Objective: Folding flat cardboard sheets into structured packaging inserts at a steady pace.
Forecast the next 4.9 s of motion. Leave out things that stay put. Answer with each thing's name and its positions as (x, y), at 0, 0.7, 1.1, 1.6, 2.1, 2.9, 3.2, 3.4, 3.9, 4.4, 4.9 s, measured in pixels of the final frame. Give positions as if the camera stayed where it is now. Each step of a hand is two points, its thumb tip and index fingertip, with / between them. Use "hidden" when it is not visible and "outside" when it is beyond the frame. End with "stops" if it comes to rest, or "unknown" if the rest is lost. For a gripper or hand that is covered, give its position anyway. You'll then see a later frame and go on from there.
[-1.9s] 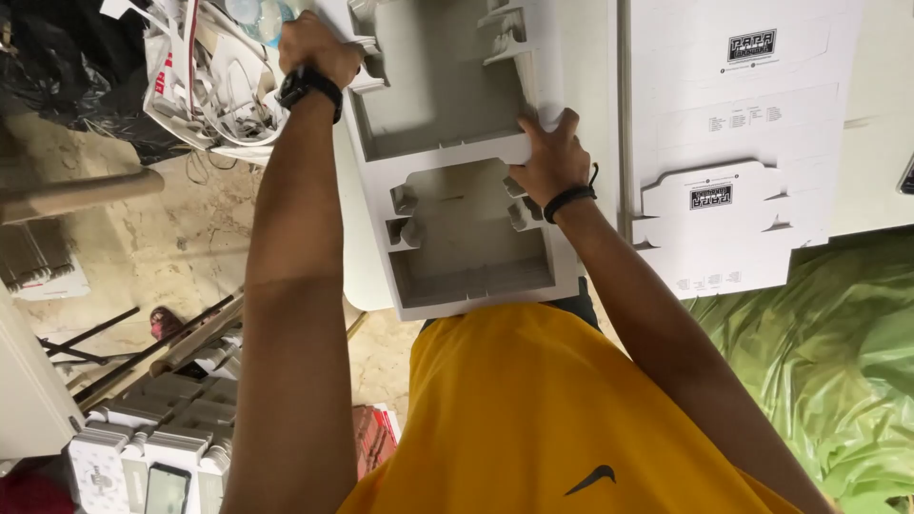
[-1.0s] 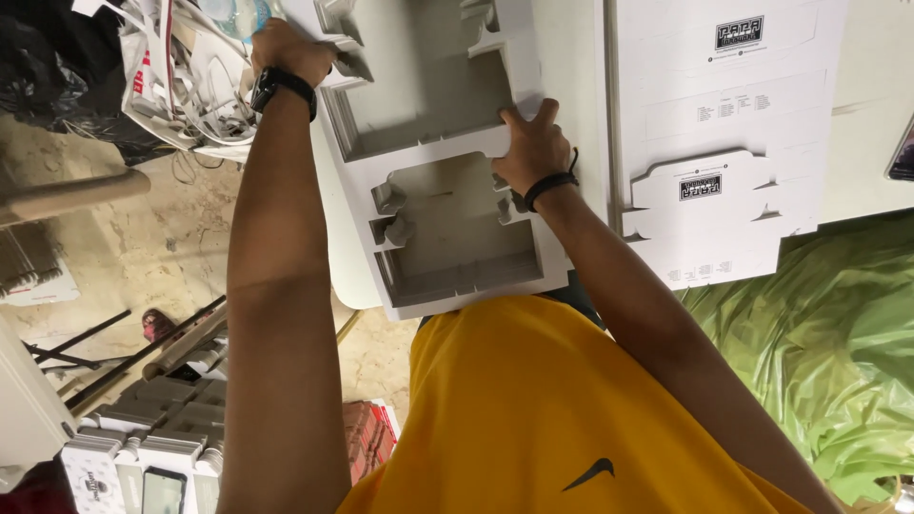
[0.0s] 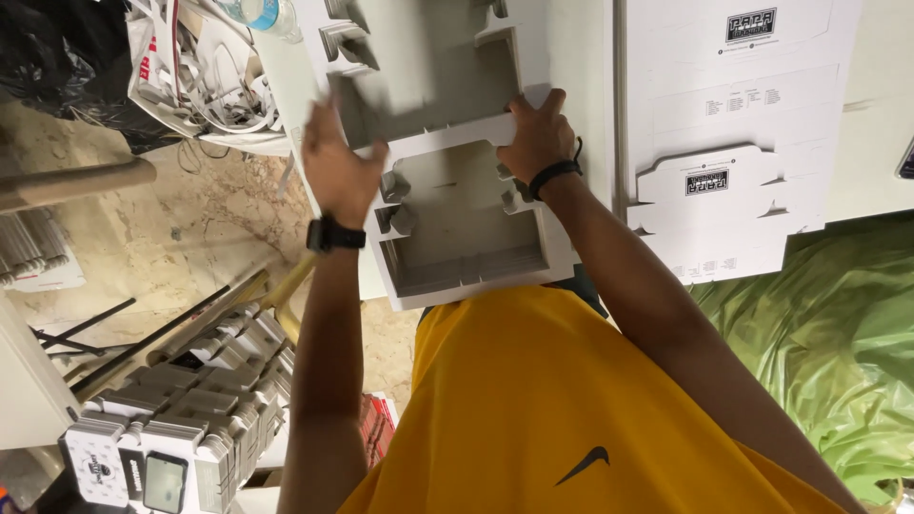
bunch of white die-cut box blanks: (708, 214) (708, 214) (708, 214) (708, 214) (708, 214) (700, 221) (712, 228) (717, 231) (736, 229) (868, 239) outside
left hand: (378, 141)/(329, 91) (387, 172)/(382, 137) (406, 184)/(390, 133) (396, 174)/(390, 142) (389, 175)/(390, 140) outside outside outside outside outside outside
right hand: (506, 149)/(513, 116) (509, 129)/(503, 133) (512, 126)/(487, 120) (503, 141)/(492, 124) (549, 172)/(556, 141) (699, 275)/(695, 283) (727, 264)/(706, 272) (726, 272)/(712, 280) (745, 264)/(735, 265) outside outside

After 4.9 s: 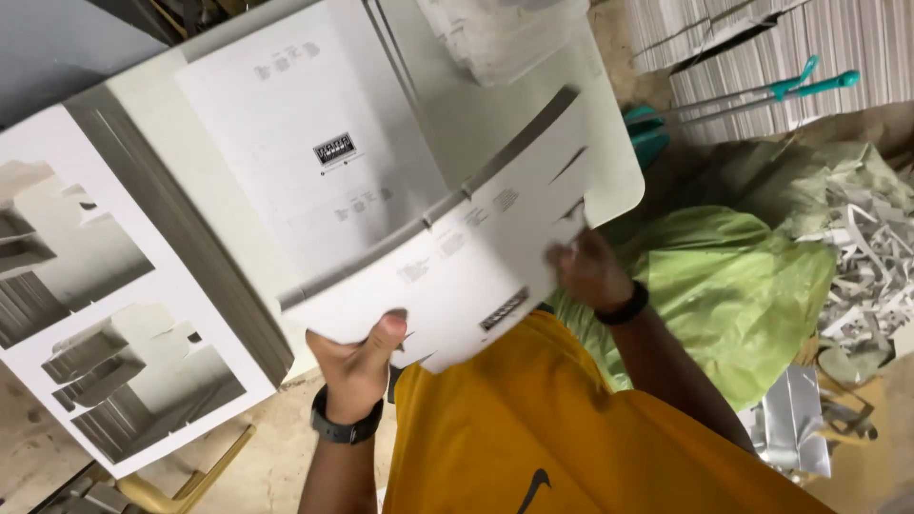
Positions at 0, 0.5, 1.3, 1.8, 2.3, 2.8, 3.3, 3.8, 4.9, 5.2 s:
bunch of white die-cut box blanks: (464, 264) outside outside outside hidden hidden hidden hidden hidden hidden
bunch of white printed cardboard sheets: (343, 178) (343, 178) (357, 189) (367, 176) (371, 177) (392, 230) (383, 245) (391, 241) (353, 188) (354, 188)
left hand: (404, 308)/(366, 353) (353, 266)/(325, 251) (352, 349)/(333, 343) (350, 346)/(337, 335) (332, 358)/(319, 341) (339, 469)/(375, 446) (433, 385)/(452, 360) (409, 431)/(414, 390) (336, 353)/(328, 345) (336, 346)/(330, 342)
right hand: (576, 237)/(567, 189) outside (514, 250)/(525, 255) (476, 272)/(489, 253) (454, 296)/(481, 255) (463, 297)/(481, 260) (469, 299)/(473, 269) (467, 293)/(475, 259) (464, 291)/(484, 265) (464, 290)/(484, 265)

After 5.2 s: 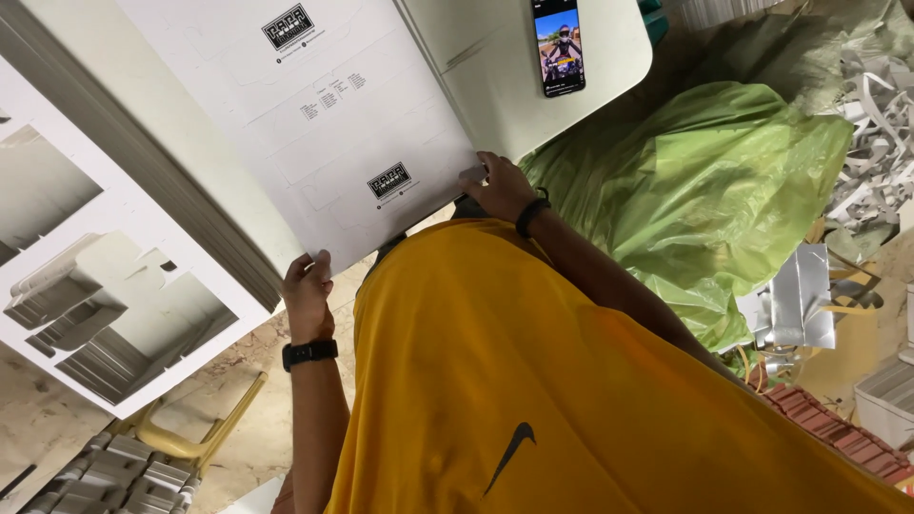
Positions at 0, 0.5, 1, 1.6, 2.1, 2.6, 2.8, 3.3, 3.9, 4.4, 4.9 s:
left hand: (328, 254)/(321, 253) (339, 259)/(321, 254) (330, 256)/(318, 253) (336, 250)/(325, 247) (323, 243)/(318, 239) (334, 242)/(312, 240) (316, 245)/(299, 240) (325, 247)/(304, 240) (326, 247)/(310, 237) stops

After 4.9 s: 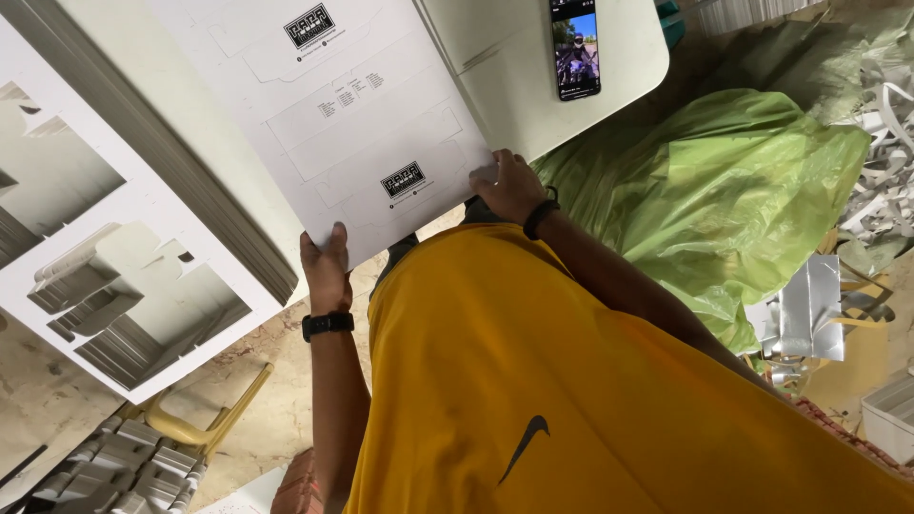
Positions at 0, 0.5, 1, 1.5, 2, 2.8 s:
bunch of white printed cardboard sheets: (343, 80) (336, 80) (316, 71) (320, 27) (326, 45) (320, 81)
left hand: (335, 233)/(325, 233) (308, 219)/(306, 219) (268, 185)/(222, 151) (268, 105)/(240, 97) (266, 117)/(276, 113) (277, 199)/(287, 192)
right hand: (473, 180)/(495, 159) (482, 157)/(485, 93) (424, 90)/(432, 67) outside outside (471, 97)/(464, 70)

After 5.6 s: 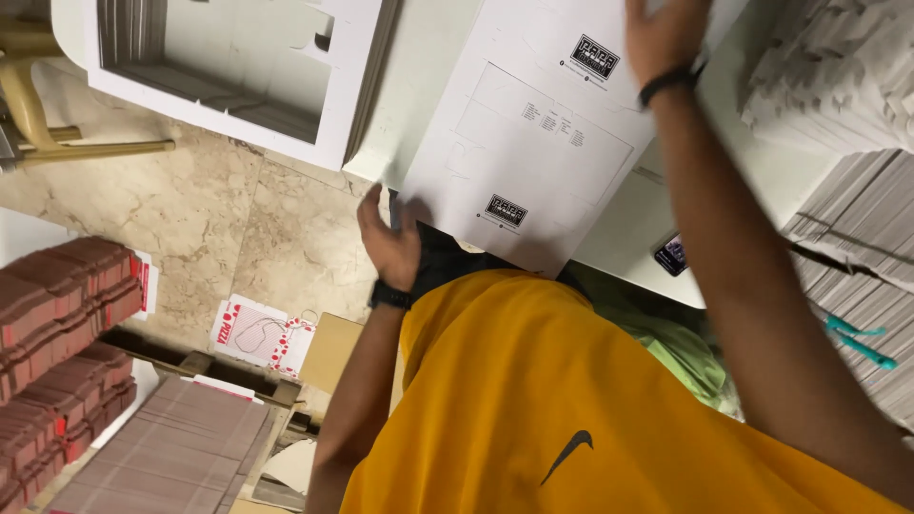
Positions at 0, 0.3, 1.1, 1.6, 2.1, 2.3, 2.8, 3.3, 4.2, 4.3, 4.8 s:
bunch of white printed cardboard sheets: hidden (568, 107) (571, 112) (571, 106) (569, 108) (562, 116) (559, 125) (558, 128) (560, 113) stops
left hand: (407, 211)/(384, 183) (461, 124)/(442, 97) (484, 117)/(459, 116) (485, 127)/(445, 105) (434, 203)/(407, 190) (422, 205)/(401, 199) (480, 221)/(469, 221) (496, 226)/(476, 259) (429, 158)/(419, 139) (442, 141)/(424, 131) (434, 137)/(417, 138)

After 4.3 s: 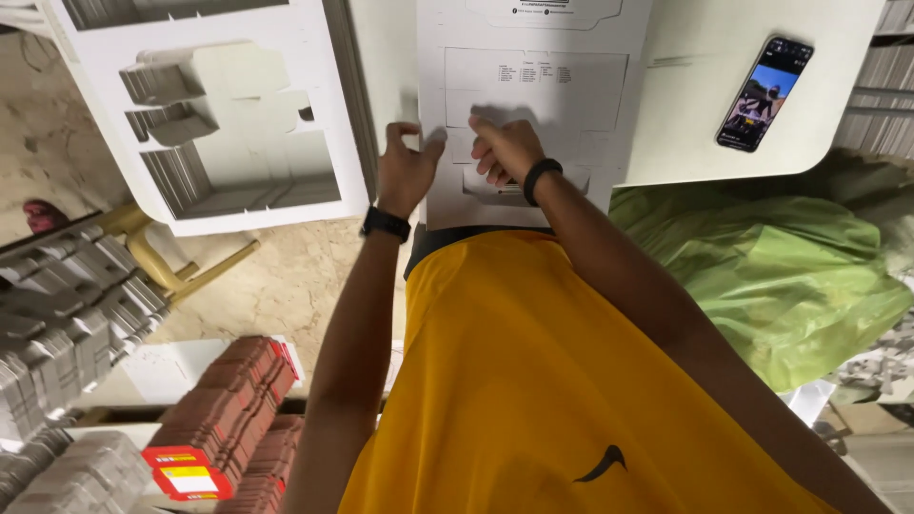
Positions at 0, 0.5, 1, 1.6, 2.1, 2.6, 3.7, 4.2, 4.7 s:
left hand: (442, 143)/(423, 142) (434, 143)/(420, 151) (442, 149)/(426, 153) (447, 147)/(426, 165) (438, 157)/(415, 125) (450, 153)/(433, 154) (447, 160)/(443, 152) (468, 126)/(438, 132) (468, 134)/(437, 128)
right hand: (469, 124)/(473, 154) (457, 139)/(467, 165) (460, 150)/(468, 173) (472, 153)/(473, 160) (460, 157)/(472, 172) (468, 151)/(474, 172) (473, 152)/(481, 172) (470, 142)/(471, 159) (471, 121)/(467, 145)

